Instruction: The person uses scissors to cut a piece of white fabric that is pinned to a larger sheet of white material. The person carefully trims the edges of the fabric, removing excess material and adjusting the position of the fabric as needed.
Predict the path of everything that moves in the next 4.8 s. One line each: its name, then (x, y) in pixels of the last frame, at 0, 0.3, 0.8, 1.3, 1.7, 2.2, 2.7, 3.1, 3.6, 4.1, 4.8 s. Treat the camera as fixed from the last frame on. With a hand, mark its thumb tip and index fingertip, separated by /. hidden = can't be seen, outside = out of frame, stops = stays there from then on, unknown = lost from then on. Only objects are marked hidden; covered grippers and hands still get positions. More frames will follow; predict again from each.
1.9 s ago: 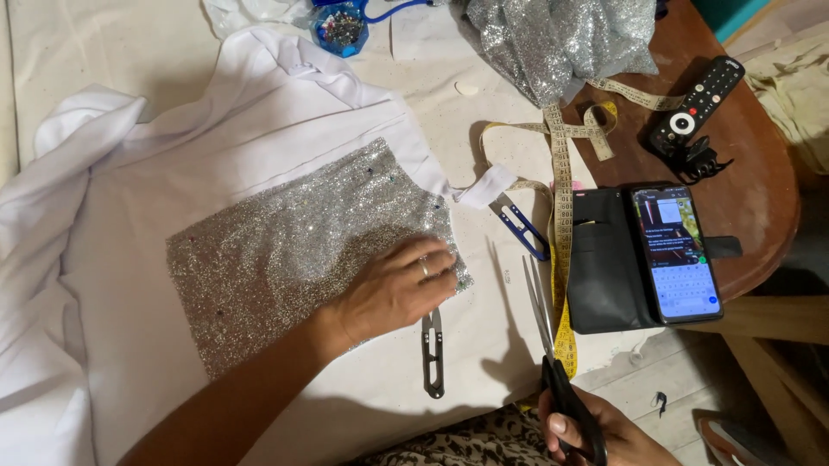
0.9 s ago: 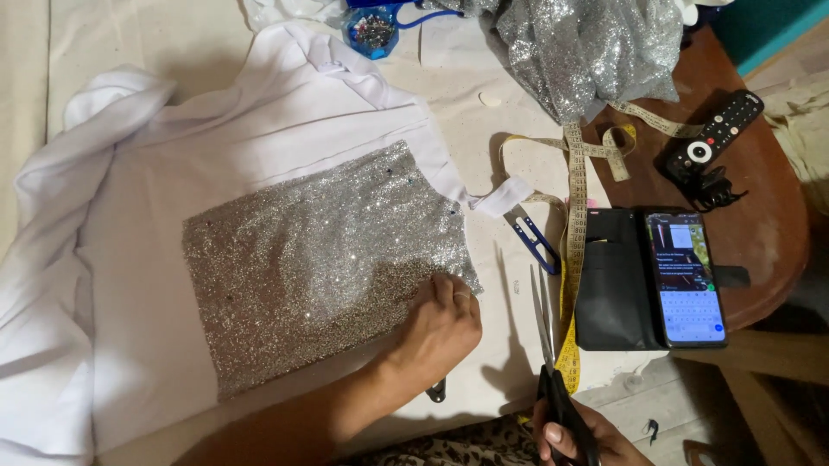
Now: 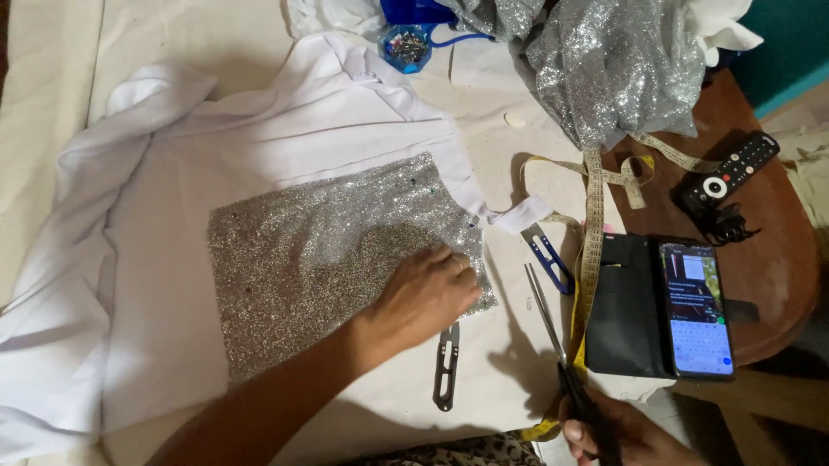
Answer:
black-handled scissors: (565, 366) (580, 287) (570, 247) (548, 240) (531, 232) (523, 231) (526, 236) (527, 238) (524, 240) (515, 236) (510, 236)
left hand: (477, 288)/(465, 283) (454, 248)/(465, 210) (452, 251)/(464, 210) (452, 246)/(453, 205) (450, 243)/(449, 204) (450, 243)/(449, 207) (450, 245)/(447, 209) (450, 245)/(448, 208) (450, 245)/(448, 207) (450, 246)/(448, 206) (450, 244)/(448, 201)
right hand: (587, 380)/(562, 410) (590, 323)/(610, 335) (590, 275)/(625, 282) (575, 264)/(574, 272) (546, 261)/(558, 270) (529, 266)/(534, 270) (530, 259)/(527, 269) (534, 262)/(535, 281) (528, 267)/(528, 268) (518, 260)/(513, 273) (510, 258)/(504, 273)

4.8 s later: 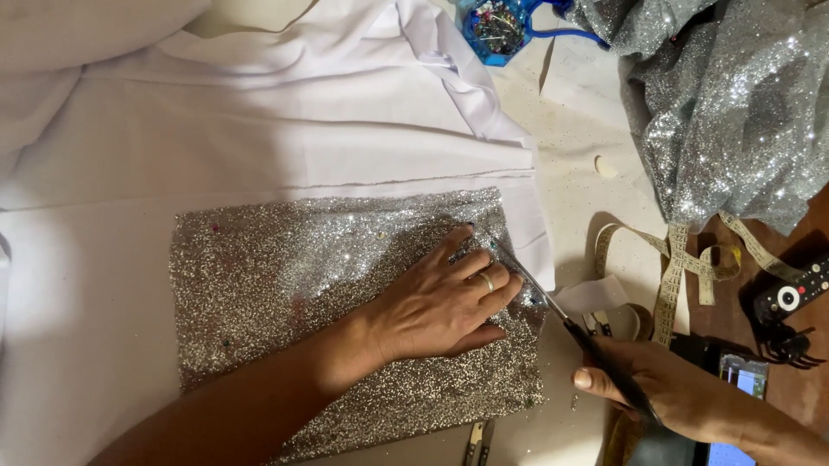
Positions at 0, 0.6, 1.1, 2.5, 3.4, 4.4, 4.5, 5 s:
black-handled scissors: (573, 328) (566, 331) (558, 325) (546, 319) (539, 314) (534, 310) stops
left hand: (507, 335)/(515, 276) (505, 337)/(515, 277) (502, 336)/(516, 277) (502, 320)/(501, 245) (504, 322)/(506, 245) stops
right hand: (578, 370)/(549, 362) (575, 378)/(594, 402) (565, 371)/(581, 402) (547, 362)/(560, 397) (530, 352)/(544, 390) (521, 343)/(538, 389) (522, 344)/(539, 394) (525, 337)/(532, 392)

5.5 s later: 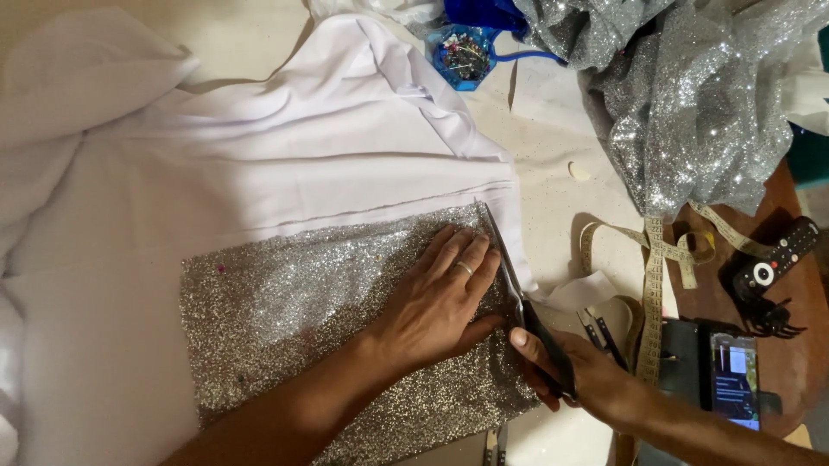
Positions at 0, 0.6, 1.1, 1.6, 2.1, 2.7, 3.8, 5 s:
black-handled scissors: (526, 304) (522, 296) (521, 294) (520, 291) (514, 286) (513, 285) (509, 282) (507, 276)
left hand: (510, 325)/(496, 249) (508, 326)/(498, 250) (512, 325)/(498, 249) (508, 322)/(497, 246) (504, 323)/(496, 252) (500, 322)/(497, 254) (502, 310)/(483, 280) (501, 317)/(482, 289)
right hand: (519, 332)/(533, 381) (514, 326)/(513, 369) (513, 322)/(538, 384) (509, 319)/(527, 376) (503, 310)/(518, 366) (497, 304)/(513, 368) (489, 316)/(506, 345) (500, 303)/(509, 350)

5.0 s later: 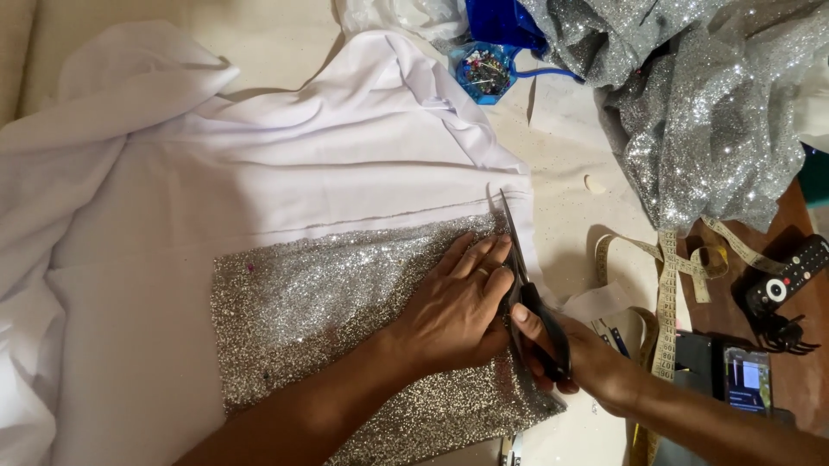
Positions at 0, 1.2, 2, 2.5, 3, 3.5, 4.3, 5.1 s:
black-handled scissors: (526, 283) (524, 270) (526, 269) (524, 268) (522, 262) (525, 263) (524, 260) (521, 256)
left hand: (522, 321)/(502, 295) (525, 326)/(504, 288) (518, 321)/(504, 289) (509, 320)/(503, 291) (512, 315)/(503, 279) (515, 316)/(502, 276) (505, 303)/(496, 243) (499, 302)/(501, 263)
right hand: (519, 309)/(526, 356) (520, 291)/(533, 359) (518, 292)/(534, 358) (516, 293)/(539, 355) (513, 285)/(530, 346) (519, 284)/(531, 345) (514, 287)/(532, 334) (508, 280)/(526, 324)

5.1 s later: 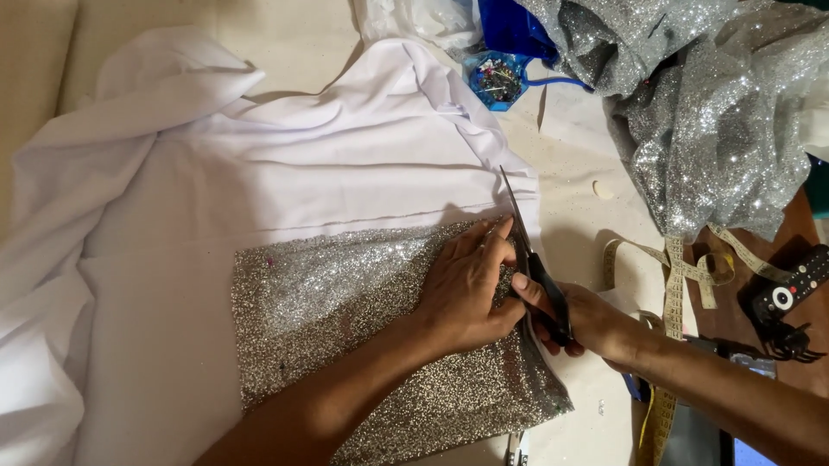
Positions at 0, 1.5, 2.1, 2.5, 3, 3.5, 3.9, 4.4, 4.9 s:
black-handled scissors: (531, 256) (529, 253) (607, 317) (545, 269) (633, 141) (613, 200) (661, 278) (617, 220) (617, 220)
left hand: (510, 300)/(512, 262) (505, 296)/(513, 253) (516, 298)/(512, 268) (537, 320)/(526, 282) (554, 317)/(535, 270) (548, 293)/(539, 253) (532, 336)/(552, 323) (558, 343)/(549, 332) (555, 339)/(537, 322)
right hand: (519, 279)/(535, 323) (516, 273)/(536, 319) (611, 369)/(615, 383) (571, 323)/(579, 289) (647, 209)/(662, 171) (625, 256)/(624, 237) (675, 342)/(669, 329) (597, 271)/(590, 271) (554, 271)/(550, 290)

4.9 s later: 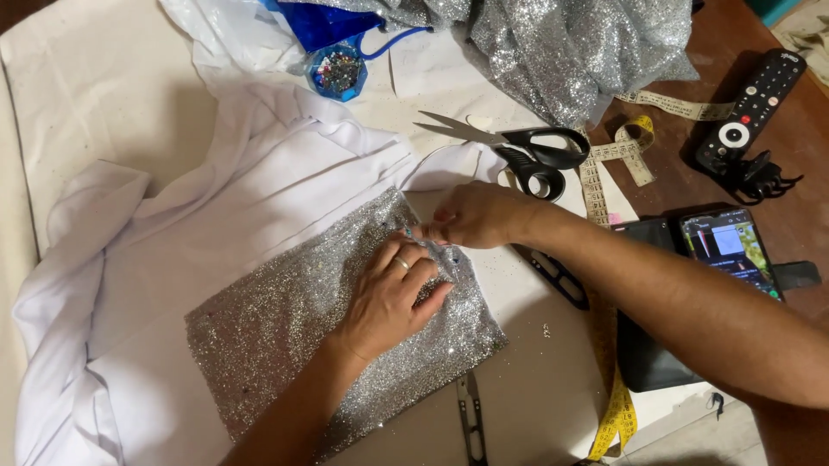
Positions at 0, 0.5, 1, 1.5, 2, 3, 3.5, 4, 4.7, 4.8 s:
pinned silver glitter fabric panel: (345, 321) (345, 321) (345, 321) (345, 321) (345, 321) (348, 339) (345, 334) stops
left hand: (450, 287)/(430, 278) (453, 286)/(444, 268) (452, 286)/(447, 265) (446, 290)/(456, 253) (443, 259)/(450, 240) (430, 274)/(440, 257) (447, 308)/(461, 262) (449, 308)/(456, 276) (448, 305)/(456, 272) (449, 318)/(465, 269)
right hand: (408, 230)/(437, 243) (449, 258)/(455, 230) (453, 254)/(454, 235) (495, 329)/(491, 319) (487, 393)/(492, 351) (471, 349)/(500, 283) (471, 338)/(481, 302) (474, 334)/(477, 315) (572, 277)/(566, 227) (577, 295)/(559, 276)

